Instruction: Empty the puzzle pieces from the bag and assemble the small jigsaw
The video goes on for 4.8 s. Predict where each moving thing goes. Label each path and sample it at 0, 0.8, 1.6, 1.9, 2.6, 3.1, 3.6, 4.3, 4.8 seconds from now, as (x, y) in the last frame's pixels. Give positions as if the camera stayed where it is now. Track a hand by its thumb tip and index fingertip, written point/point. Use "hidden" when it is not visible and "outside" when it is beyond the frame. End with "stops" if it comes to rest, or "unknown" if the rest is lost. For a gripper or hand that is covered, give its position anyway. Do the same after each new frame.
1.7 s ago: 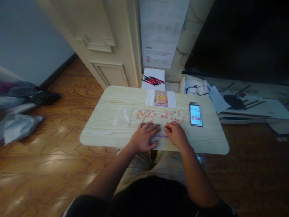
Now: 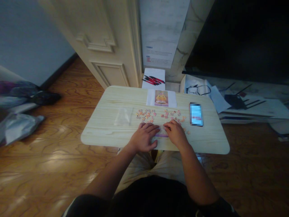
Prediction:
small pink jigsaw piece: hidden hidden hidden hidden hidden (147, 117) (152, 115) (148, 124) (167, 119)
left hand: (157, 143)/(161, 131) (157, 141)/(160, 131) (157, 143)/(161, 131) (157, 143)/(162, 132) (157, 143)/(161, 133) (150, 137)/(153, 134) (143, 133)/(146, 129) (143, 132)/(145, 127) (159, 138)/(163, 131)
right hand: (166, 127)/(163, 126) (171, 127)/(167, 125) (166, 128)/(164, 127) (168, 128)/(165, 127) (161, 116)/(159, 115) (148, 119)/(146, 119) (154, 116)/(151, 116) (149, 128)/(148, 126) (169, 121)/(167, 120)

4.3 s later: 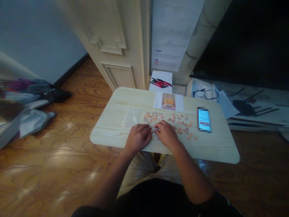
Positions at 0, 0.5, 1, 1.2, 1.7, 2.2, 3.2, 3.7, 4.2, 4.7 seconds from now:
small pink jigsaw piece: (155, 127) (174, 123) (169, 126) (171, 127) (175, 129) hidden hidden hidden hidden hidden
small pink jigsaw piece: hidden hidden hidden hidden hidden hidden (179, 115) (176, 124) (173, 125) (177, 129)
left hand: (150, 134)/(152, 129) (166, 141)/(170, 135) (167, 140)/(168, 134) (167, 141)/(168, 134) (169, 147)/(173, 134) (168, 144)/(171, 133) (162, 136)/(164, 133) (163, 137)/(164, 132) (163, 138)/(166, 134) (163, 139)/(167, 133)
right hand: (156, 131)/(155, 129) (176, 125)/(174, 123) (171, 128)/(168, 128) (174, 128)/(170, 127) (177, 132)/(174, 130) (180, 125)/(178, 125) (180, 118)/(178, 116) (176, 127)/(175, 125) (175, 128)/(172, 126) (179, 130)/(176, 129)

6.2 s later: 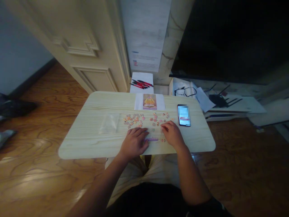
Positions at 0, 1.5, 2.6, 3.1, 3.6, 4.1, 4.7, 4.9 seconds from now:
small pink jigsaw piece: hidden (169, 116) (154, 129) (154, 129) (155, 130) (154, 129) stops
right hand: (163, 128)/(160, 126) (170, 118)/(169, 117) (157, 132)/(153, 132) (156, 132)/(154, 132) (157, 131)/(155, 131) (156, 130)/(153, 129) stops

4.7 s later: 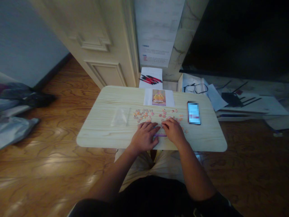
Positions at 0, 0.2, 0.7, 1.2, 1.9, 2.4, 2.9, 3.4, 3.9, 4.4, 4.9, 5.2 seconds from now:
small pink jigsaw piece: hidden hidden hidden hidden hidden (161, 118) (167, 122) (167, 121) (165, 122) hidden hidden hidden
right hand: (164, 124)/(161, 125) (164, 125)/(161, 125) (163, 126)/(159, 124) (163, 128)/(161, 128) (174, 128)/(170, 125) (164, 121)/(161, 119) (168, 124)/(166, 123) (169, 126)/(166, 121) (169, 126)/(165, 122) (167, 127)/(167, 128) (177, 124)/(175, 120) (185, 121)/(181, 119)

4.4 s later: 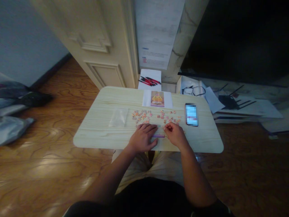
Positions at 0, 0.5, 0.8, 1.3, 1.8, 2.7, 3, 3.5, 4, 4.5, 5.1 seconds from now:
small pink jigsaw piece: hidden hidden (181, 120) (171, 125) (167, 126) (158, 125) (162, 125) hidden hidden hidden hidden
left hand: (157, 140)/(160, 129) (158, 141)/(160, 127) (158, 140)/(160, 128) (158, 140)/(161, 127) (159, 140)/(160, 128) (146, 130)/(149, 127) (149, 132)/(153, 129) (151, 135)/(155, 130) (151, 136)/(155, 130) (148, 135)/(151, 129) (150, 137)/(156, 130)
right hand: (165, 128)/(165, 129) (175, 125)/(173, 122) (183, 123)/(179, 120) (173, 127)/(169, 126) (168, 130)/(166, 126) (160, 127)/(158, 125) (163, 126)/(161, 125) stops

